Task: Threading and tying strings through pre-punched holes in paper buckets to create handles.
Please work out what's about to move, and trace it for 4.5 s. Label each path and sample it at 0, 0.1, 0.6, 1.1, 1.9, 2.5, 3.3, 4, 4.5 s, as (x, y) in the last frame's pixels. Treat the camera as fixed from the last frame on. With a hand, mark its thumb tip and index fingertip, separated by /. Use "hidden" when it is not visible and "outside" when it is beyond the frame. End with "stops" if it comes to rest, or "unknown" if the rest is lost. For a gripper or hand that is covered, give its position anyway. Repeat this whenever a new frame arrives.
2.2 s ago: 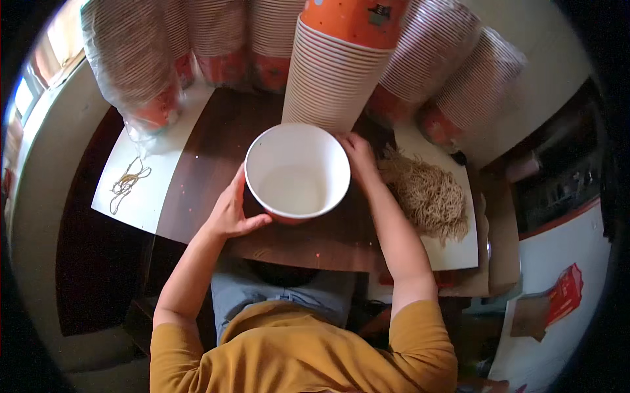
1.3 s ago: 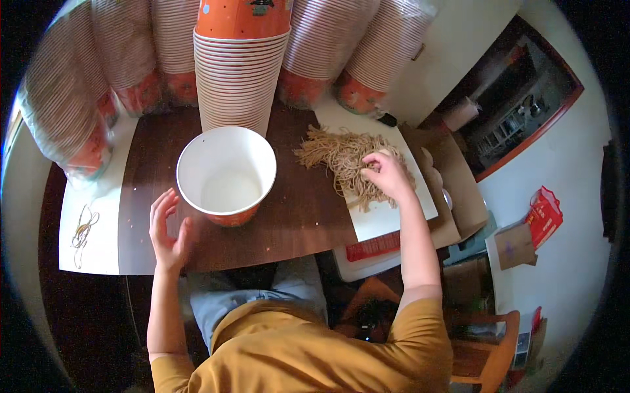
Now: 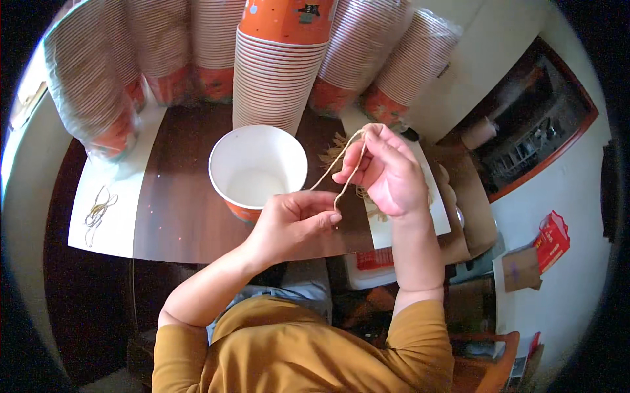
orange paper bucket: (258, 172) (258, 172) (258, 172) (258, 172) (258, 172) (284, 190) (284, 188) (282, 191) (273, 195)
piece of tan string: (346, 147) (345, 146) (337, 166) (297, 254) (295, 169) (320, 167) (318, 169) (318, 168) (238, 180)
left hand: (337, 217)/(338, 199) (326, 220)/(330, 209) (322, 227)/(324, 218) (304, 243)/(301, 236) (224, 137)/(222, 119) (231, 167)/(237, 161) (237, 174)/(242, 165) (236, 172)/(236, 168) (221, 157)/(232, 162)
right hand: (373, 130)/(365, 137) (374, 134)/(364, 139) (362, 152)/(350, 160) (309, 268)/(289, 197) (252, 109)/(253, 114) (255, 166)/(258, 172) (250, 168)/(253, 175) (243, 174)/(245, 177) (247, 176)/(255, 173)

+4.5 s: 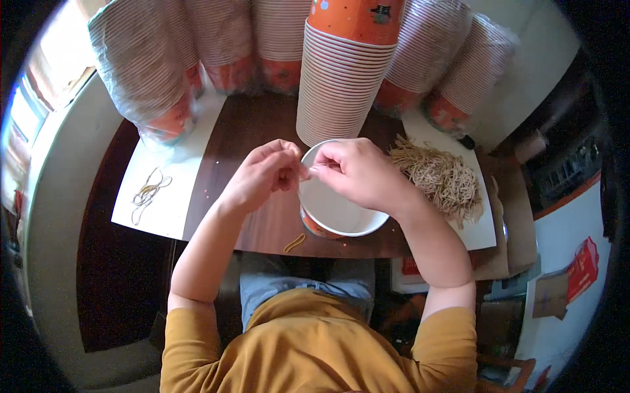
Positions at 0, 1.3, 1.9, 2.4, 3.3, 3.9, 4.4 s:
orange paper bucket: (343, 193) (338, 192) (308, 157) (280, 151) (259, 157) (267, 157) (274, 154)
piece of tan string: (306, 174) (286, 232) (291, 222) (275, 225) stops
left hand: (290, 149)/(301, 156) (290, 209)/(293, 201) (291, 204)/(289, 199) (268, 198)/(265, 193) (271, 204)/(270, 196) (273, 202)/(270, 197) (269, 191)/(267, 186)
right hand: (317, 171)/(324, 168) (310, 199)/(307, 194) (315, 207)/(316, 197) (286, 200)/(285, 192) (290, 191)/(283, 190) (284, 194)/(274, 193) (310, 234)/(311, 228)

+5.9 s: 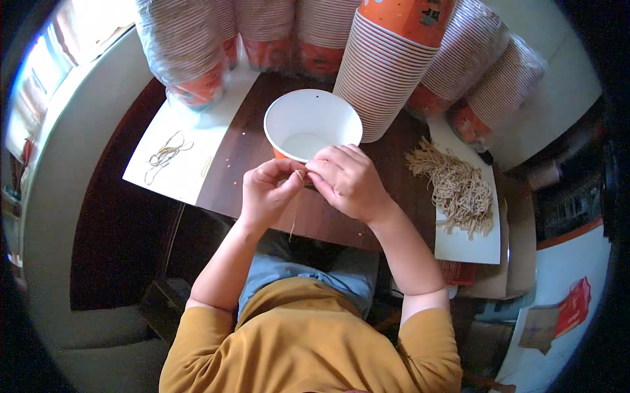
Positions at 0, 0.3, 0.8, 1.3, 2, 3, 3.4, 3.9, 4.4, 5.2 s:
orange paper bucket: (313, 128) (314, 130) (312, 129) (309, 131) (300, 129) (298, 130) (293, 132) (291, 131) (284, 134) (280, 144)
piece of tan string: (297, 199) (295, 199) (293, 198) (291, 197) (293, 198) (287, 197) (297, 184) (300, 176) (292, 182) (299, 203)
left hand: (298, 170)/(302, 166) (299, 173)/(304, 168) (295, 174)/(297, 172) (290, 181)/(290, 179) (296, 186)/(289, 166) (293, 182)/(294, 176) (294, 180)/(297, 174) (298, 178)/(297, 177) (288, 193)/(286, 188) (299, 225)/(294, 229)
right hand: (315, 176)/(314, 168) (316, 169)/(316, 166) (317, 172)/(318, 168) (304, 170)/(293, 173) (309, 169)/(301, 168) (312, 169)/(307, 171) (313, 168)/(311, 172) (316, 165)/(312, 169) (298, 198)/(295, 177) (303, 200)/(300, 187)

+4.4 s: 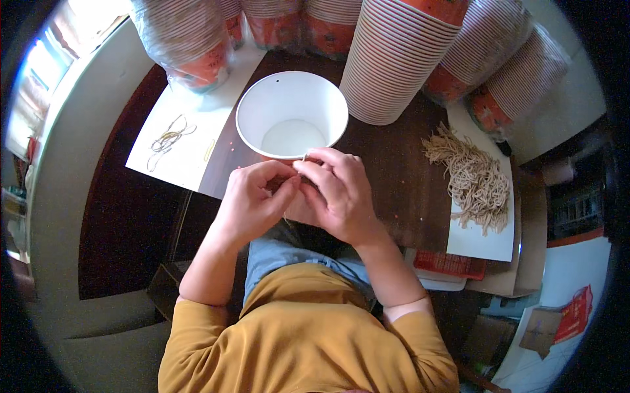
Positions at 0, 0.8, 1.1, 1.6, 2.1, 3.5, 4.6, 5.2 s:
orange paper bucket: (291, 116) (287, 128) (293, 134) (368, 148) (370, 145) (371, 153) (371, 151) (375, 150)
piece of tan string: (299, 169) (306, 194) (323, 203) (380, 183) (375, 158) (397, 144) (408, 130) (408, 128)
left hand: (295, 181)/(293, 175) (305, 219)/(300, 223) (315, 233)/(308, 236) (322, 202)/(315, 204) (315, 183)/(314, 193) (310, 168)/(330, 150) (334, 181)/(330, 162) (337, 180)/(332, 164)
right hand: (306, 187)/(302, 164) (311, 189)/(308, 175) (332, 179)/(326, 172) (430, 188)/(423, 135) (427, 134)/(421, 147) (369, 197)/(368, 195) (357, 170)/(360, 170) (353, 170)/(353, 169)

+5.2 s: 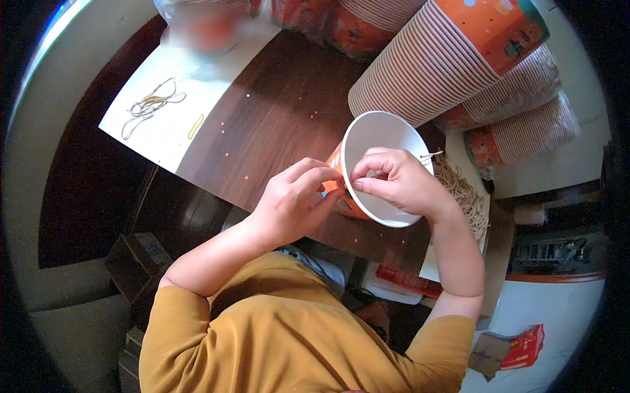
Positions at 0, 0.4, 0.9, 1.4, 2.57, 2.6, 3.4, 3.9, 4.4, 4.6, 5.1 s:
orange paper bucket: (382, 169) (382, 169) (383, 170) (381, 171) (393, 179) (392, 179) (344, 137) (348, 136) (346, 133) (345, 135) (330, 130)
piece of tan string: (423, 158) (424, 160) (422, 161) (369, 186) (367, 188) (364, 190) (323, 185) (312, 173) (325, 162) (340, 147) (329, 140)
left hand: (337, 194)/(338, 177) (341, 194)/(340, 182) (338, 191)/(336, 181) (322, 197)/(321, 192) (351, 207)/(351, 200) (348, 208)/(348, 200) (311, 195)/(310, 191) (300, 193)/(300, 185) (308, 198)/(316, 188) (310, 200)/(318, 193) (305, 197)/(302, 196)
right hand: (357, 187)/(356, 185) (357, 188)/(355, 184) (355, 188)/(353, 182) (376, 203)/(377, 191) (366, 221)/(373, 215) (371, 219)/(378, 214) (328, 205)/(324, 194) (320, 188)/(306, 175) (325, 190)/(310, 181) (328, 186)/(315, 179) (341, 182)/(322, 184)

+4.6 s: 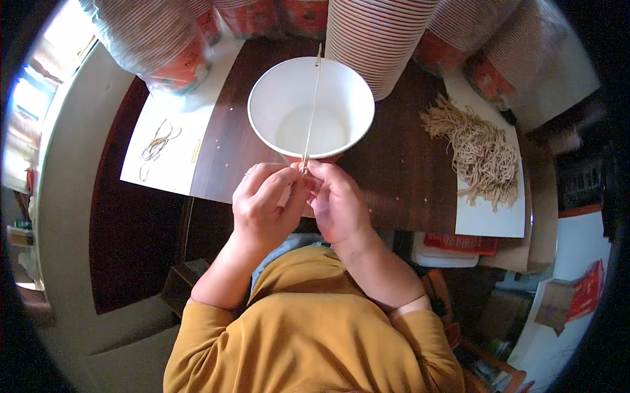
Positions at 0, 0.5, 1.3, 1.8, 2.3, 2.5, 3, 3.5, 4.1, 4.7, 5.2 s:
orange paper bucket: (311, 110) (294, 111) (288, 111) (314, 138) (245, 128) (236, 114) (263, 59) (262, 49) stops
piece of tan string: (311, 123) (298, 121) (283, 124) (293, 158) (273, 127) (267, 118) (255, 100) stops
orange paper bucket: outside outside outside outside outside outside outside outside hidden (395, 121) (346, 142)
left hand: (296, 181)/(297, 172) (290, 179)/(286, 179) (263, 189)/(268, 188) (242, 214)/(244, 219) (178, 128)/(207, 106) (181, 115)/(191, 88) (257, 71)/(220, 49) (285, 57)/(250, 14) outside (350, 188)/(337, 146) (307, 189)/(294, 137)
right hand: (315, 163)/(301, 161) (324, 156)/(310, 163) (303, 169)/(305, 163) (349, 116)/(355, 99) (297, 143)/(301, 89) (291, 142)/(287, 84) (283, 83)/(302, 52) unknown

